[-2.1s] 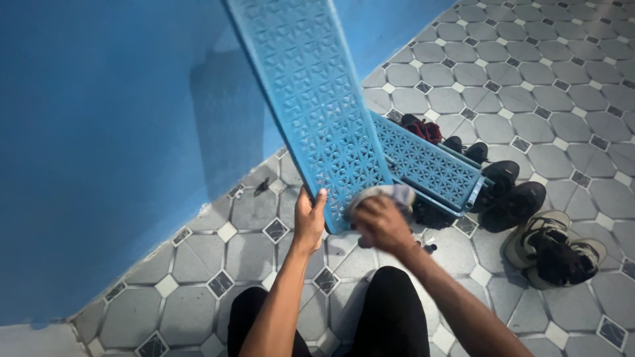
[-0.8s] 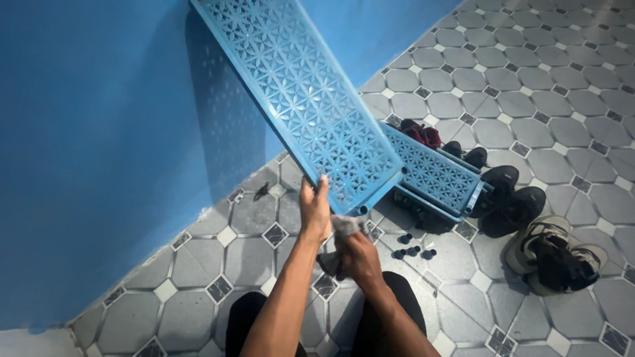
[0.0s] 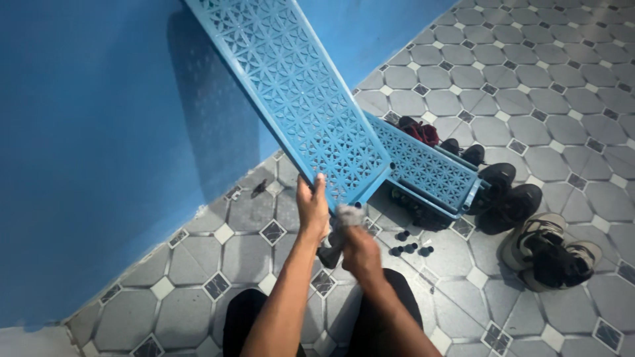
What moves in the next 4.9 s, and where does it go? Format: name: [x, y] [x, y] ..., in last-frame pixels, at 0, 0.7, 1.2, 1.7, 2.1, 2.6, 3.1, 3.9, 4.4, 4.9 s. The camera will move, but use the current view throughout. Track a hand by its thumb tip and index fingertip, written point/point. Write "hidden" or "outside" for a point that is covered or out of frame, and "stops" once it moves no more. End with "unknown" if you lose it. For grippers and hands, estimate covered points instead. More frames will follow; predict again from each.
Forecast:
blue perforated plastic shelf: [288, 89] [291, 96] [287, 94] [290, 99] [298, 102] [329, 102] [315, 107] [319, 105] [319, 114] [322, 114]
striped cleaning cloth: [339, 230] [359, 249] [354, 229] [349, 238] [373, 207] [361, 235] [373, 216] [363, 223] [357, 241] [351, 238]
left hand: [320, 176]/[318, 167] [318, 180]/[317, 170] [325, 181]/[323, 171] [329, 185]/[328, 176] [315, 182]/[315, 170] [322, 182]/[324, 175] [310, 184]/[309, 177] [309, 183]/[310, 174] [310, 189]/[312, 181] [310, 190]/[312, 181]
right hand: [351, 239]/[344, 231] [369, 241]/[364, 239] [365, 229]/[354, 227] [373, 221]/[362, 224] [370, 218]/[362, 209] [357, 224]/[345, 211] [389, 209]/[385, 192] [367, 213]/[359, 203] [372, 213]/[365, 206] [368, 218]/[363, 206]

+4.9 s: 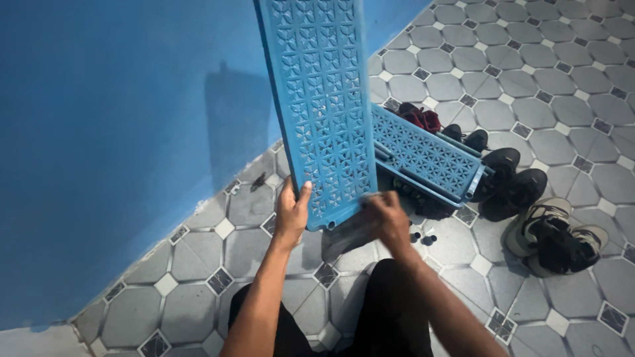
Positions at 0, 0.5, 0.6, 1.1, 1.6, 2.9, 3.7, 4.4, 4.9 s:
blue perforated plastic shelf: [319, 104] [312, 109] [316, 111] [336, 111] [334, 121] [356, 126] [339, 156] [343, 181] [349, 204]
striped cleaning cloth: [352, 230] [409, 165] [390, 174] [395, 165] [373, 178] [380, 171] [377, 220] [371, 180] [360, 189]
left hand: [309, 182]/[311, 173] [299, 187]/[299, 173] [301, 188]/[302, 176] [313, 193]/[316, 182] [312, 192]/[314, 181] [316, 209]/[321, 193] [296, 150]/[300, 156] [298, 150]/[307, 153] [312, 157]/[311, 166]
right hand: [370, 209]/[364, 197] [398, 190]/[393, 175] [366, 201]/[355, 188] [365, 181]/[355, 160] [342, 202]/[329, 181] [352, 149]/[345, 134] [387, 154]/[394, 135] [316, 174]/[310, 152] [323, 105]/[320, 81]

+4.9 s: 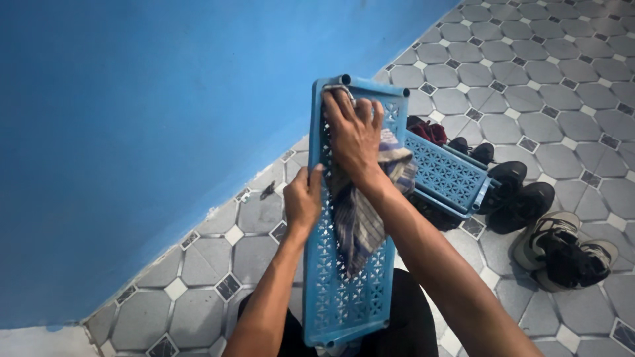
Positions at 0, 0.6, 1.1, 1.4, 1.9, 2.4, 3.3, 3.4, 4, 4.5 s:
blue perforated plastic shelf: [354, 213] [351, 219] [339, 215] [345, 216] [356, 221] [351, 226] [343, 225] [337, 219] [300, 188] [283, 211]
striped cleaning cloth: [365, 198] [379, 199] [378, 202] [382, 192] [391, 142] [387, 148] [369, 146] [353, 147] [374, 204] [380, 229]
left hand: [319, 166]/[318, 175] [307, 173]/[307, 189] [294, 173]/[296, 189] [304, 176]/[305, 192] [316, 181]/[314, 198] [317, 183]/[315, 196] [310, 185]/[310, 192] [300, 179]/[301, 191] [253, 168]/[261, 181] [233, 198]/[241, 205]
right hand: [330, 116]/[328, 93] [347, 127]/[350, 103] [377, 120]/[387, 100] [359, 131]/[364, 106] [336, 123]/[333, 95] [325, 126]/[326, 96] [335, 161]/[336, 140] [320, 189]/[318, 172] [375, 198]/[366, 196] [392, 215]/[389, 212]

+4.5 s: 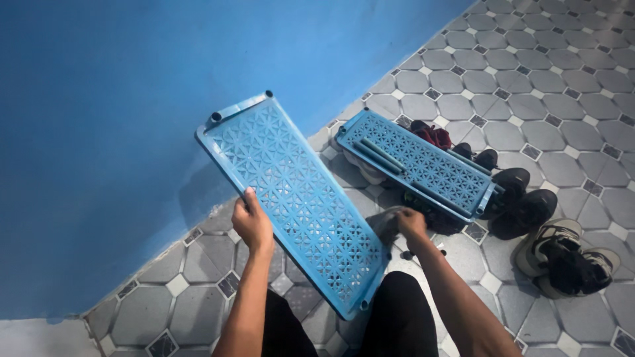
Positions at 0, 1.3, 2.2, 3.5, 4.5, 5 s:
blue perforated plastic shelf: [295, 203] [296, 199] [315, 248] [324, 254] stops
striped cleaning cloth: [385, 226] [435, 261] [451, 314] [412, 280] stops
small black plastic cap: hidden hidden [407, 257] hidden [319, 263] [331, 273]
small black plastic cap: [440, 252] [440, 252] [440, 252] hidden [339, 281] [337, 281]
left hand: [249, 188]/[254, 196] [272, 216]/[272, 213] [272, 238]/[277, 239] [412, 259]/[413, 241] [323, 263]/[317, 252] [332, 264]/[327, 250]
right hand: [398, 213]/[395, 210] [462, 235]/[452, 234] [441, 281]/[444, 281] [416, 252]/[417, 232] [334, 289]/[332, 265] [359, 276]/[364, 255]

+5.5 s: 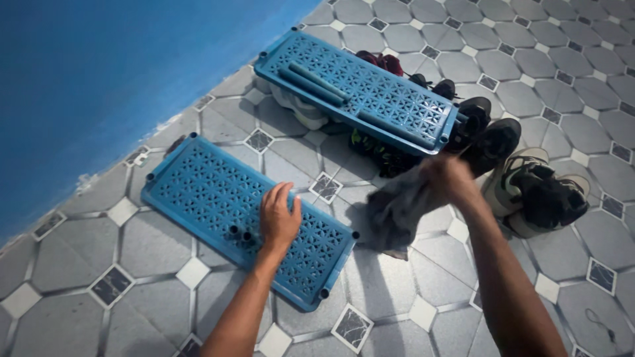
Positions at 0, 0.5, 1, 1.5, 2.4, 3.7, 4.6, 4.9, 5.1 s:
striped cleaning cloth: [400, 206] [405, 194] [393, 224] [378, 231] [331, 195] [355, 186] [356, 191] [353, 190] [348, 196]
blue plastic tube: [395, 129] [390, 124] [337, 148] [324, 176] [342, 192] [347, 203] [352, 204] [348, 215] [347, 217]
left hand: [296, 197]/[290, 185] [324, 184]/[319, 173] [348, 160]/[345, 156] [329, 180]/[331, 177] [333, 205]/[330, 206] [351, 205]/[340, 207] [355, 214]/[340, 220] [340, 206]/[344, 232] [335, 203]/[343, 231]
right hand: [421, 167]/[422, 167] [409, 145]/[414, 136] [361, 184]/[361, 178] [374, 190]/[367, 202] [339, 183]/[340, 180] [373, 177]/[366, 182] [374, 177]/[365, 183] stops

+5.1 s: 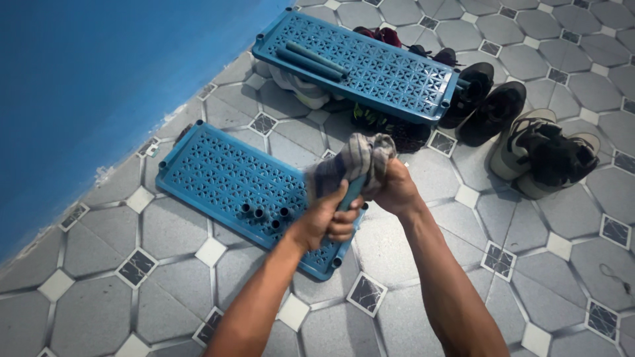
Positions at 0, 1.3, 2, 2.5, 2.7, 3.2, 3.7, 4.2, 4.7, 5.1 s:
striped cleaning cloth: [352, 167] [340, 169] [347, 166] [343, 166] [343, 165] [338, 192] [325, 223] [337, 229] [320, 234] [335, 228]
blue plastic tube: [354, 188] [345, 178] [355, 173] [355, 166] [356, 164] [343, 173] [345, 198] [330, 174] [316, 174] [322, 169]
left hand: [342, 179]/[352, 205] [342, 183]/[328, 188] [354, 178]/[336, 176] [347, 168]/[323, 153] [342, 173]/[314, 150] [358, 151]/[341, 144] [323, 135]/[344, 145] [322, 127]/[322, 142] [281, 123]/[300, 124] [318, 121]/[326, 144]
right hand: [379, 154]/[365, 156] [354, 163]/[339, 180] [361, 160]/[350, 166] [359, 165]/[349, 169] [354, 162]/[344, 167] [341, 176]/[350, 168] [348, 175]/[331, 186] [324, 183]/[341, 184] [330, 191]/[316, 199] [324, 188]/[336, 186]

